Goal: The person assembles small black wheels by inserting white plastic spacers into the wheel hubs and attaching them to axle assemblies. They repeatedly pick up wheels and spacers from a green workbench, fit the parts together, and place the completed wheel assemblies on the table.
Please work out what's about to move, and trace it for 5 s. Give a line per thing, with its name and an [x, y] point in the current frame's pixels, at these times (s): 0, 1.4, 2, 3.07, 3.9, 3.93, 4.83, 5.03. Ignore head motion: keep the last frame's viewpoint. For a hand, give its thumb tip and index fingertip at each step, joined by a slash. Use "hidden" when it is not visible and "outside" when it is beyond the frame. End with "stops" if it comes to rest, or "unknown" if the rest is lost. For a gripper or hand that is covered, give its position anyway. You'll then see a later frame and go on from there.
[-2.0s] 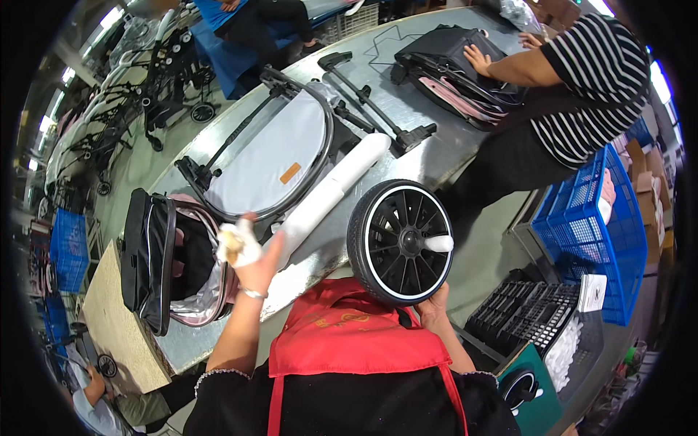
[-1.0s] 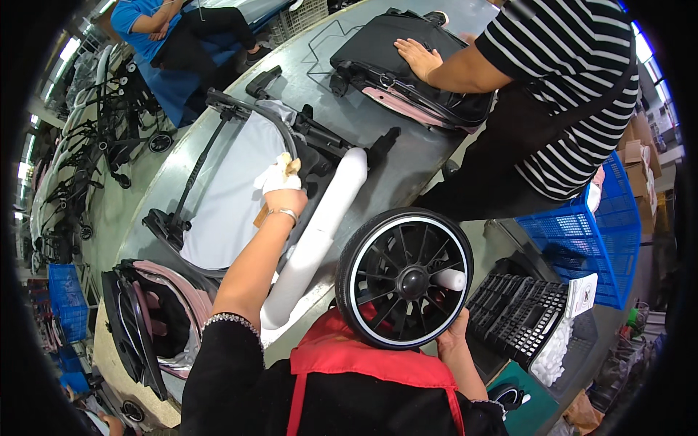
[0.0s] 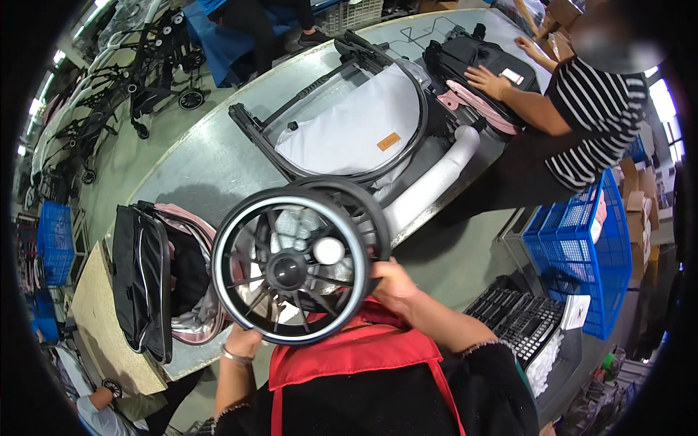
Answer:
pair of large black wheels: [297, 262] [289, 253] [288, 233] [288, 233] [295, 240] [294, 240] [324, 210] [339, 198]
left hand: [262, 330]/[264, 289] [230, 268]/[247, 261] [229, 236]/[256, 232] [286, 287]/[301, 290] [260, 286]/[278, 283] [265, 282]/[282, 280] [318, 241]/[325, 240] [324, 231]/[326, 232]
right hand: [370, 270]/[361, 255] [376, 336]/[371, 328] [382, 392]/[378, 385] [408, 370]/[405, 365] [418, 331]/[413, 329] [417, 329]/[413, 327] [436, 229]/[433, 230] [459, 230]/[456, 232]

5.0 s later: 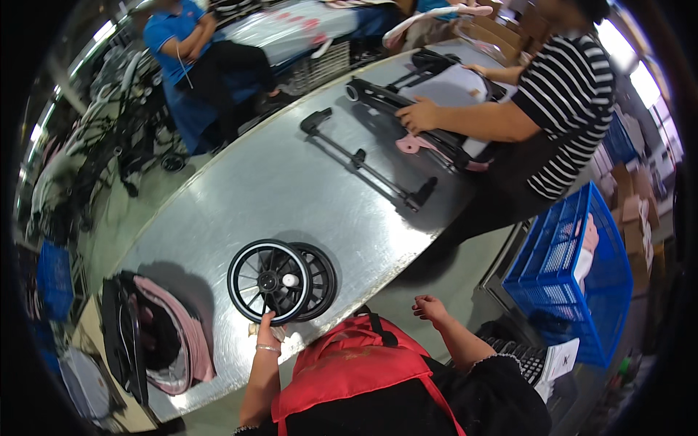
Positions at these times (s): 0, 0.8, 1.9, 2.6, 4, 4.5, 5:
pair of large black wheels: [279, 282] [307, 250] [321, 225] stops
left hand: [271, 311]/[274, 310] [295, 275]/[300, 274] [337, 343]/[339, 340] [393, 396]/[400, 388] outside outside outside
right hand: [414, 299]/[413, 300] [425, 328]/[423, 327] [385, 396]/[385, 393] outside outside outside outside

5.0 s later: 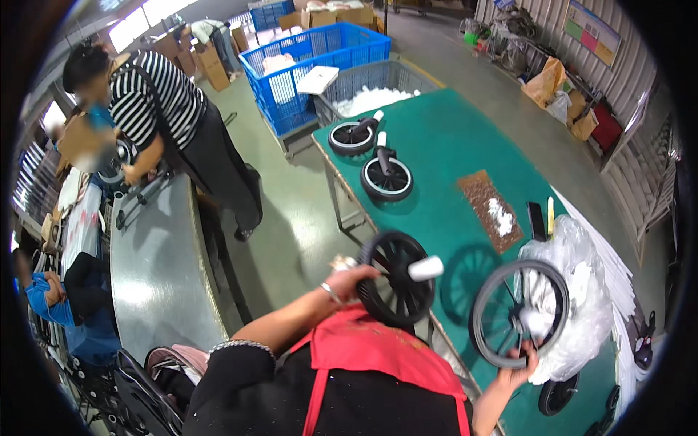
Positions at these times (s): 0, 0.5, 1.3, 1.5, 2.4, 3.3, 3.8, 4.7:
large black spoked wheel: [396, 278] [245, 215] [212, 116] [199, 114] [179, 153] [275, 121] [409, 104] [419, 108]
large black spoked wheel: [519, 313] [294, 183] [253, 93] [234, 100] [224, 175] [301, 128] [412, 128] [414, 136]
left hand: [375, 271]/[373, 273] [245, 234]/[246, 237] [243, 158]/[227, 152] [229, 153]/[216, 147] [165, 174]/[153, 154] [240, 150]/[243, 141] [289, 181]/[290, 180] [327, 263]/[337, 258]
right hand: [528, 352]/[534, 341] [340, 245]/[345, 222] [280, 167]/[286, 151] [266, 166]/[272, 146] [285, 187]/[274, 177] [348, 164]/[347, 150] [434, 147]/[434, 144] [407, 314]/[408, 313]

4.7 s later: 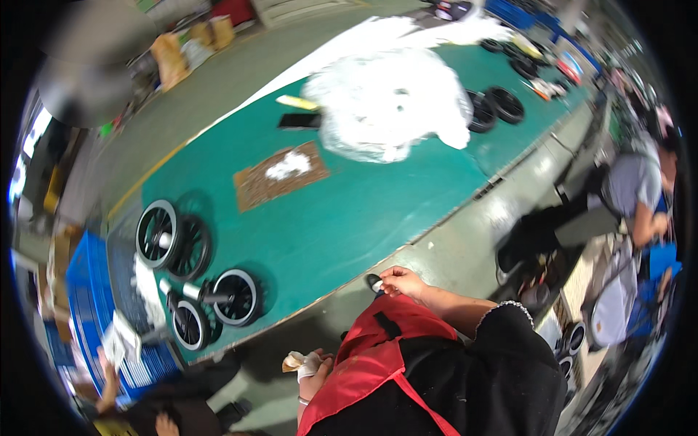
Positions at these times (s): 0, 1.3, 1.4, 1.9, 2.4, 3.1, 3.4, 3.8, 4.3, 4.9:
small caster wheel with fork: hidden [576, 342] [576, 342] [580, 335] [570, 260] [330, 270] [316, 278] [310, 279] [298, 276] [289, 235]
small caster wheel with fork: hidden [562, 374] [562, 374] [562, 371] [573, 289] [414, 193] [414, 188] [404, 189] [350, 130] [372, 155]
left hand: [328, 361]/[321, 349] [561, 300]/[571, 302] [560, 316]/[571, 321] [555, 335]/[559, 333] [538, 263]/[532, 248] [304, 286]/[289, 287] [326, 264]/[280, 261] [316, 267]/[279, 274] [321, 263]/[287, 265] [312, 228]/[284, 226]
right hand: [382, 278]/[379, 276] [542, 366]/[549, 372] [538, 366]/[545, 370] [553, 366]/[558, 367] [569, 307]/[574, 302] [432, 204]/[438, 198] [403, 216]/[383, 191] [381, 197]/[376, 176] [337, 152]/[324, 136] [345, 166]/[344, 151]

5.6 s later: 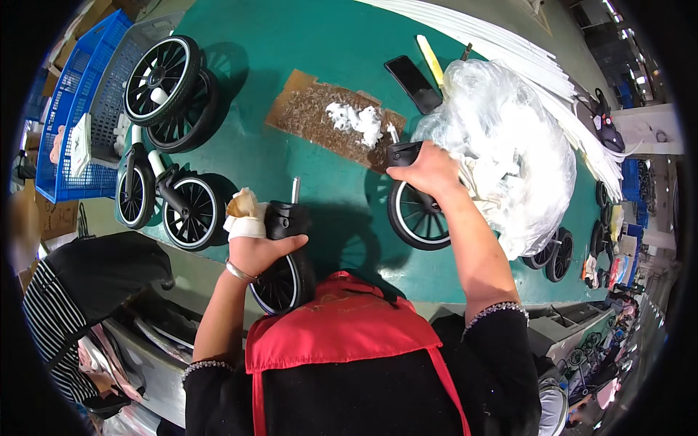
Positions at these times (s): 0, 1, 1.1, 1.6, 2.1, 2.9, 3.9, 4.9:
small caster wheel with fork: [280, 267] [282, 269] [280, 270] [291, 279] [311, 286] [433, 294] [444, 289] [486, 295]
small caster wheel with fork: [422, 204] [418, 241] [405, 261] [417, 310] [473, 358] [578, 312] [580, 298] [589, 301]
left hand: [301, 242]/[283, 217] [314, 246]/[290, 216] [313, 245]/[287, 209] [328, 267]/[311, 211] [346, 277]/[347, 244] [438, 288]/[448, 250] [447, 284]/[457, 245] [489, 290]/[493, 260]
right hand: [398, 184]/[423, 160] [394, 208]/[418, 176] [392, 223]/[413, 182] [393, 251]/[415, 202] [406, 284]/[439, 246] [537, 277]/[554, 274] [545, 265]/[559, 260] [560, 281]/[572, 277]

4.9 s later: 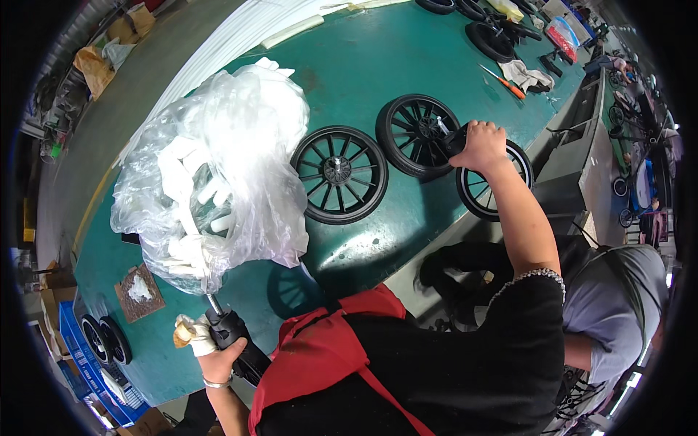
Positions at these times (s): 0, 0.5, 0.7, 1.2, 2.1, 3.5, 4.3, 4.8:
small caster wheel with fork: [240, 349] [240, 356] [240, 359] [241, 366] [196, 366] [194, 413] [196, 432] [194, 409]
small caster wheel with fork: [491, 175] [485, 173] [486, 168] [412, 229] [198, 361] stops
white foam sleeve: hidden hidden hidden hidden hidden [176, 361] [175, 401] [175, 363]
white foam sleeve: hidden hidden hidden hidden hidden [183, 353] [193, 414] [189, 361]
left hand: [243, 340]/[219, 314] [240, 345]/[218, 320] [240, 349]/[219, 325] [240, 357]/[206, 339] [191, 344]/[172, 341] [181, 406]/[196, 369] [193, 432]/[200, 396] [191, 397]/[176, 375]
right hand: [458, 161]/[476, 132] [451, 154]/[472, 125] [453, 152]/[470, 121] [404, 184]/[422, 148] [208, 327]/[206, 305] [188, 365]/[173, 356] [194, 411]/[179, 411] [191, 369]/[174, 357]

